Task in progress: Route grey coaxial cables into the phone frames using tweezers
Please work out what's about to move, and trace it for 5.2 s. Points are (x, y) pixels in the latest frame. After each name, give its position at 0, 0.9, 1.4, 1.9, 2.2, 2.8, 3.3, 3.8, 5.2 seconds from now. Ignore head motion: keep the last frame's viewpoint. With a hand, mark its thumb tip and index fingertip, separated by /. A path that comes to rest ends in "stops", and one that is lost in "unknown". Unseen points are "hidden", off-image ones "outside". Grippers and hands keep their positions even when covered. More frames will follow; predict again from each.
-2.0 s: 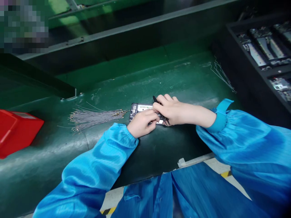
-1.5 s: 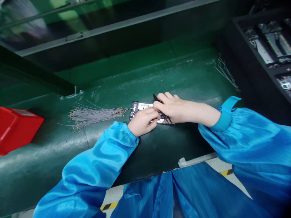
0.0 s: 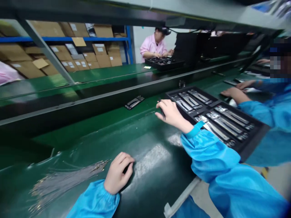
black tweezers: (162, 110) (216, 111) (176, 126) (155, 145) (146, 143) (146, 145) (146, 145) (147, 149) (170, 143)
black and silver phone frame: (215, 130) (213, 126) (152, 136) (148, 145) (151, 144) (151, 143) (151, 144) (150, 144) (141, 148)
left hand: (132, 163)/(136, 163) (116, 155)/(115, 158) (129, 157)/(131, 157) (134, 157)/(134, 158) (133, 157)/(133, 160) (134, 157)/(134, 161) (134, 157)/(134, 161) (135, 157)/(135, 161) (153, 155)/(152, 159)
right hand: (157, 112)/(157, 108) (207, 114)/(210, 112) (167, 127)/(172, 124) (152, 146)/(149, 145) (140, 149)/(140, 149) (141, 151)/(140, 151) (141, 151)/(140, 151) (141, 153)/(139, 154) (163, 149)/(162, 149)

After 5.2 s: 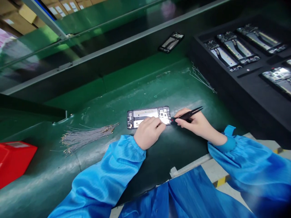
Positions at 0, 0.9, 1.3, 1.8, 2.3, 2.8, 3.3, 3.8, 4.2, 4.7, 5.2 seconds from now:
black tweezers: (187, 114) (184, 124) (174, 116) (173, 113) (169, 112) (168, 112) (167, 112) (165, 112) (166, 111) (162, 113) (163, 114)
left hand: (163, 126)/(161, 128) (163, 126)/(161, 128) (161, 122)/(162, 123) (161, 127)/(166, 127) (159, 127)/(163, 125) (155, 126)/(162, 127) (155, 126)/(161, 126) (155, 127)/(161, 127) (154, 126)/(159, 127) (154, 128)/(158, 131) (153, 126)/(156, 127)
right hand: (176, 120)/(175, 120) (174, 125)/(172, 127) (169, 121)/(165, 115) (170, 121)/(164, 114) (169, 121)/(162, 113) (167, 121)/(162, 112) (165, 122)/(162, 112) (163, 121)/(161, 113) (162, 122)/(161, 112) (161, 124)/(157, 114) (157, 125)/(158, 115)

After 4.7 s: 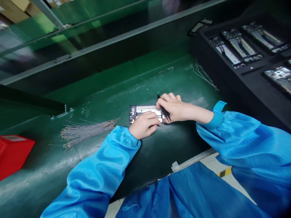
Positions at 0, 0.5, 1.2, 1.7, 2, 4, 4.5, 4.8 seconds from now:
black tweezers: (164, 108) (165, 110) (162, 109) (164, 72) (218, 37) (156, 123) (152, 114) (151, 110)
black and silver phone frame: (151, 114) (150, 115) (149, 114) (153, 69) (162, 33) stops
black and silver phone frame: (226, 53) (226, 53) (226, 53) (226, 53) (249, 41) (158, 110) (158, 111) (157, 109)
left hand: (156, 123)/(161, 127) (155, 121)/(158, 123) (156, 122)/(159, 125) (153, 120)/(157, 119) (153, 119)/(157, 119) (143, 115)/(143, 115) (140, 123)/(141, 125) (139, 121)/(140, 123)
right hand: (164, 119)/(160, 109) (159, 120)/(160, 111) (162, 118)/(159, 111) (164, 82)/(161, 76) (216, 49)/(218, 42) (146, 121)/(143, 122) (145, 118)/(142, 117) (143, 114)/(140, 114)

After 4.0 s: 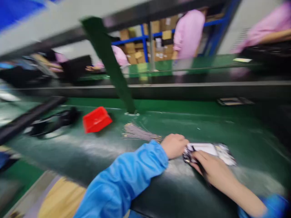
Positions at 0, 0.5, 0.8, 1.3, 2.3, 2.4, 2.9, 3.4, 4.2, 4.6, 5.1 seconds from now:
black tweezers: (200, 165) (202, 153) (203, 150) (202, 149) (202, 150) (201, 153) (238, 144) (245, 176) (245, 174) stops
black and silver phone frame: (209, 154) (209, 155) (209, 152) (210, 152) (209, 152) (208, 151) (206, 151) (194, 152) stops
thin grey coaxial cable: hidden hidden hidden hidden hidden hidden hidden hidden (177, 194) (158, 172) hidden
left hand: (189, 149)/(187, 149) (184, 155)/(182, 157) (183, 152)/(182, 155) (184, 149)/(182, 152) (184, 151)/(180, 155) (184, 152)/(180, 155) (178, 150)/(179, 150) (195, 166)/(192, 166) (200, 166)/(196, 168) (164, 152)/(164, 154) (199, 168)/(195, 169)
right hand: (190, 157)/(186, 156) (194, 153)/(190, 150) (193, 149)/(190, 146) (192, 148)/(191, 148) (192, 150)/(189, 150) (192, 152)/(189, 151) (224, 144)/(222, 144) (228, 170)/(225, 167) stops

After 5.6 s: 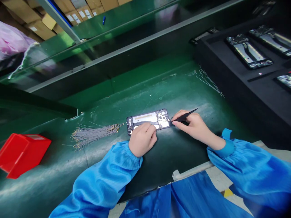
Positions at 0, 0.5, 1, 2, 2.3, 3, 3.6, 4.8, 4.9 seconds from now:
black tweezers: (184, 116) (184, 117) (183, 117) (184, 120) (185, 125) (165, 117) (170, 119) (161, 117) (161, 117)
left hand: (153, 131)/(154, 134) (153, 131)/(154, 134) (153, 132)/(154, 134) (153, 132)/(154, 134) (153, 132)/(154, 134) (157, 126)/(161, 124) (159, 132)/(166, 129) (152, 131)/(161, 129) (152, 131)/(160, 129)
right hand: (174, 122)/(173, 122) (173, 123)/(172, 122) (173, 123)/(172, 123) (173, 125)/(172, 124) (174, 127)/(171, 127) (169, 123)/(157, 113) (170, 123)/(160, 113) (168, 125)/(156, 112) (168, 125)/(156, 111)

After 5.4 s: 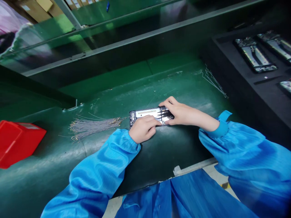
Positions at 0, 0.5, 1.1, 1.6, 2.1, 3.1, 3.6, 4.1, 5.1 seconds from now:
black tweezers: (163, 113) (162, 113) (158, 113) (157, 113) (156, 115) (199, 54) hidden hidden (145, 125)
black and silver phone frame: (151, 117) (150, 118) (149, 118) (149, 118) (148, 118) (153, 46) stops
black and silver phone frame: (255, 55) (255, 55) (255, 55) (255, 55) (255, 55) (255, 55) hidden hidden (160, 110)
left hand: (154, 126)/(162, 126) (154, 126)/(162, 127) (154, 126)/(162, 127) (154, 121)/(155, 124) (154, 124)/(154, 128) (147, 119)/(149, 119) (117, 119)/(118, 115) (130, 115)/(131, 116) (141, 116)/(142, 118)
right hand: (167, 122)/(159, 107) (165, 122)/(159, 107) (164, 121)/(157, 109) (163, 121)/(156, 110) (164, 121)/(159, 112) (205, 56)/(209, 49) unknown

